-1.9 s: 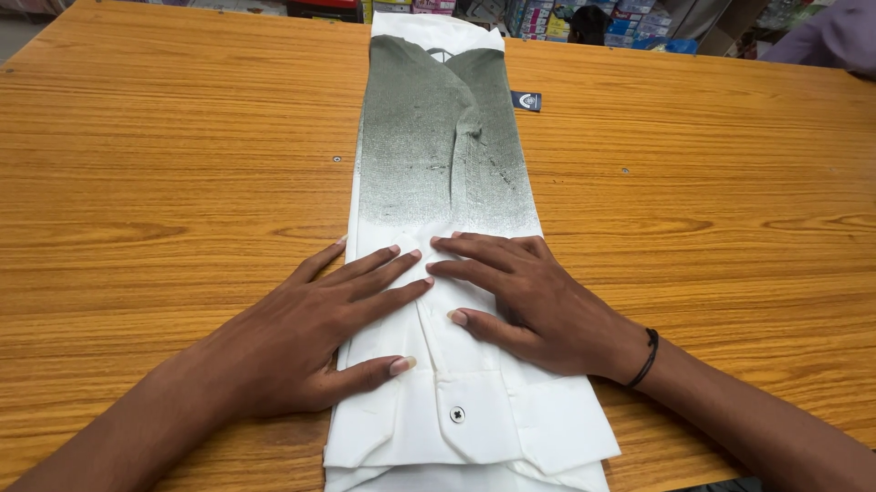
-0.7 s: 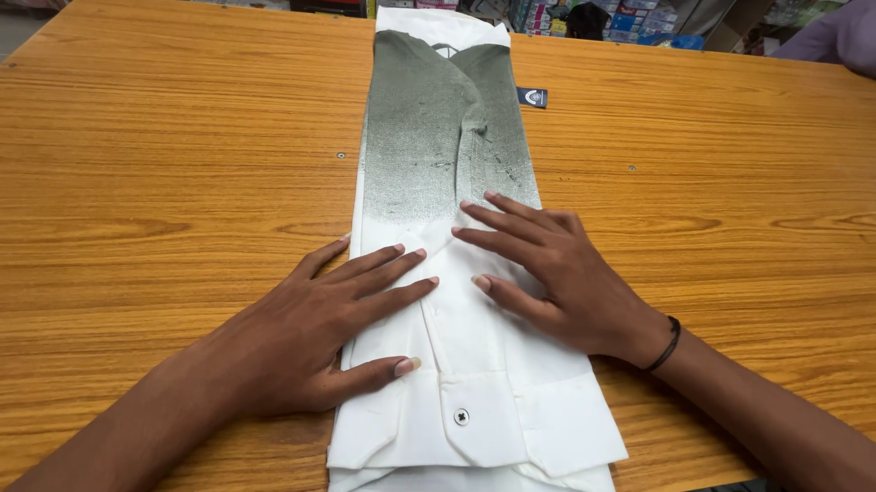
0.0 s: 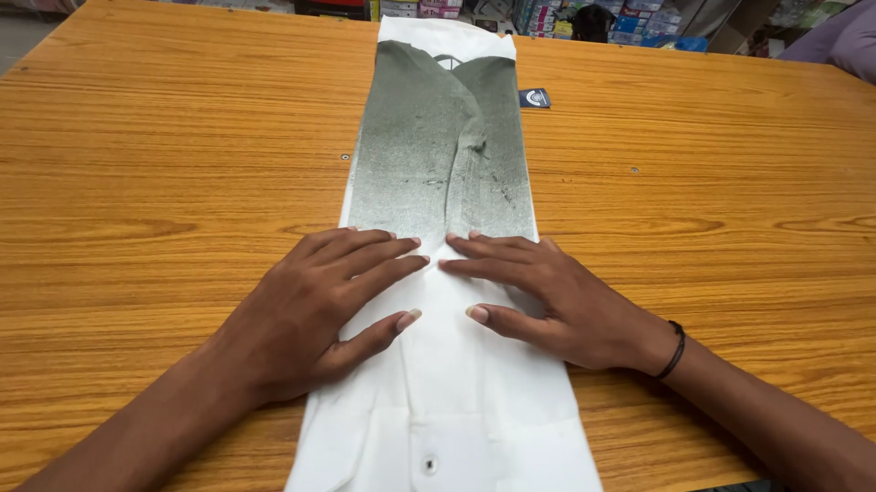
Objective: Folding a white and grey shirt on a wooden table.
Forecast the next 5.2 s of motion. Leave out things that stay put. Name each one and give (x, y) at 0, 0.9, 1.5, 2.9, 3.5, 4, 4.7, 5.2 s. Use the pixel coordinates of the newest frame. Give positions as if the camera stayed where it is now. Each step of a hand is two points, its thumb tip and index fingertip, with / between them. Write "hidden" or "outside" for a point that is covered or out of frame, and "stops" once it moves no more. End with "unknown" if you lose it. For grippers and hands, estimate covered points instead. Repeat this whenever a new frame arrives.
white and grey shirt: (441, 236) (437, 246) (447, 241) (379, 212) (355, 240) (354, 236) (362, 230) (362, 230)
left hand: (409, 325)/(418, 261) (426, 405)/(454, 306) (440, 410)/(450, 374) (300, 218)/(279, 210) (311, 244)/(292, 185) (285, 203)/(257, 161) (203, 189)/(160, 153) (197, 179)/(162, 154)
right hand: (476, 316)/(445, 263) (503, 263)/(490, 215) (541, 212)/(531, 199) (514, 234)/(506, 183) (545, 200)/(544, 174) (562, 203)/(576, 157) (556, 201)/(573, 158) (556, 196)/(574, 155)

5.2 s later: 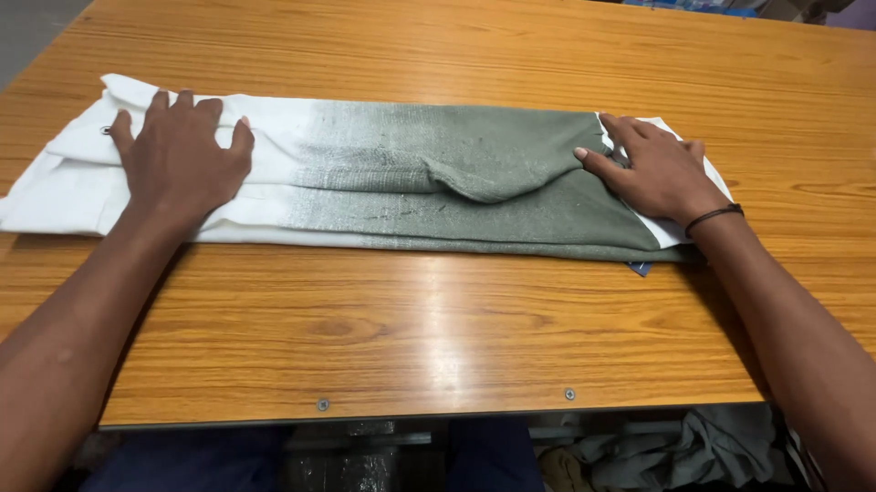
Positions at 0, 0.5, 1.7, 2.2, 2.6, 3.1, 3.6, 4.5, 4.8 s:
white and grey shirt: (382, 176) (382, 176) (382, 176) (382, 176) (382, 176) (382, 176) (382, 176) (381, 218) (386, 243)
left hand: (242, 128)/(211, 105) (233, 127)/(205, 98) (194, 140)/(171, 129) unknown
right hand: (582, 160)/(605, 121) (582, 157)/(603, 116) (583, 156)/(605, 105) (585, 163)/(617, 98) (586, 159)/(612, 114) (587, 165)/(618, 119) (611, 150)/(645, 121) (501, 229)/(499, 165) (506, 269)/(503, 197)

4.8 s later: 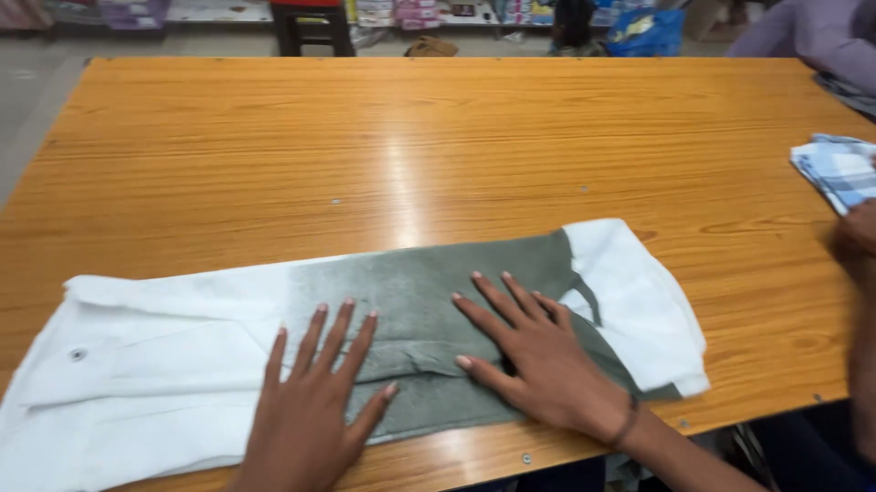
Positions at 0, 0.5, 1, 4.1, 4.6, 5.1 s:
white and grey shirt: (359, 350) (370, 362) (385, 397) (422, 309) (418, 342) (423, 359)
left hand: (393, 392)/(375, 312) (263, 367)/(248, 303) (238, 414)/(210, 345) outside unknown
right hand: (464, 363)/(456, 295) (479, 339)/(482, 271) (503, 373)/(511, 300) outside/(495, 484) outside outside

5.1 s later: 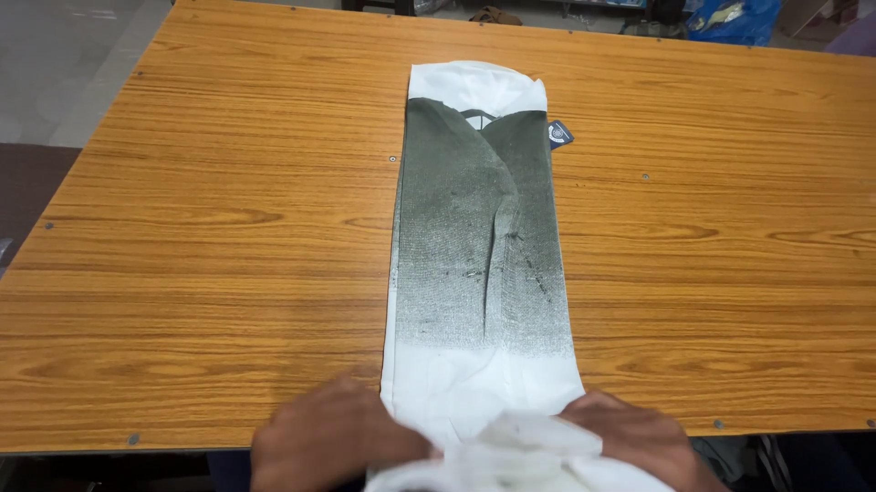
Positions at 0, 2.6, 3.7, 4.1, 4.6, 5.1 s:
white and grey shirt: (482, 294) (485, 241) (480, 204) stops
left hand: (399, 473)/(418, 475) (450, 258)/(440, 228) (418, 196)/(409, 165) stops
right hand: (583, 472)/(558, 443) (626, 275)/(615, 254) (539, 211)/(548, 178) (556, 205)/(555, 181) (524, 307)/(497, 246) (531, 325)/(490, 246)

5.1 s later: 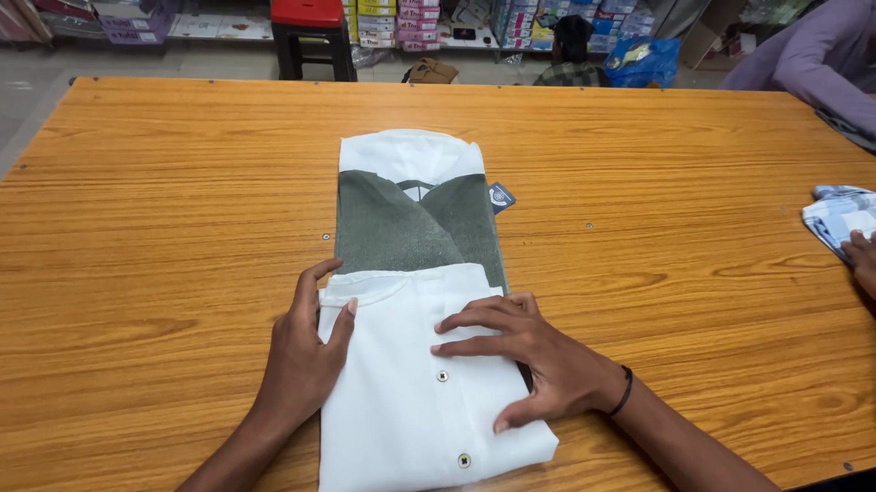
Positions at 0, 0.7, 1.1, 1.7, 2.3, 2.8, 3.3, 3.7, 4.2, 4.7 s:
left hand: (355, 303)/(339, 266) (350, 294)/(337, 264) (337, 300)/(319, 252) (411, 376)/(415, 304) (410, 377)/(417, 302) (413, 394)/(418, 313) (337, 307)/(327, 261) (356, 301)/(344, 257) (365, 313)/(354, 271) (394, 340)/(389, 289)
right hand: (493, 446)/(439, 353) (491, 486)/(420, 353) (492, 483)/(419, 352) (486, 481)/(418, 348) (479, 478)/(417, 346) (471, 406)/(447, 299) (482, 323)/(494, 260) (500, 300)/(507, 259) (491, 314)/(490, 274) (468, 356)/(444, 297)

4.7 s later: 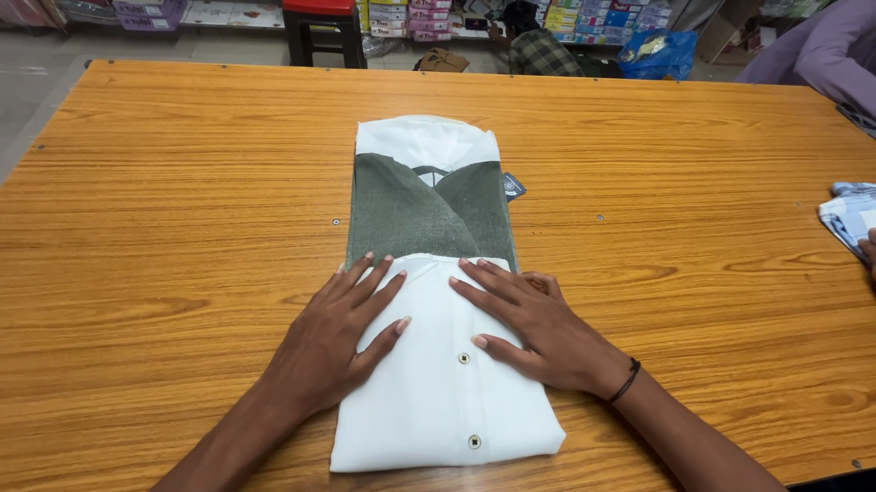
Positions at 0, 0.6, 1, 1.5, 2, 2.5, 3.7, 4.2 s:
left hand: (403, 323)/(399, 274) (402, 326)/(399, 274) (401, 326)/(398, 273) (402, 326)/(399, 274) (401, 325)/(399, 272) (402, 326)/(398, 273) (399, 324)/(399, 273) (330, 296)/(373, 258)

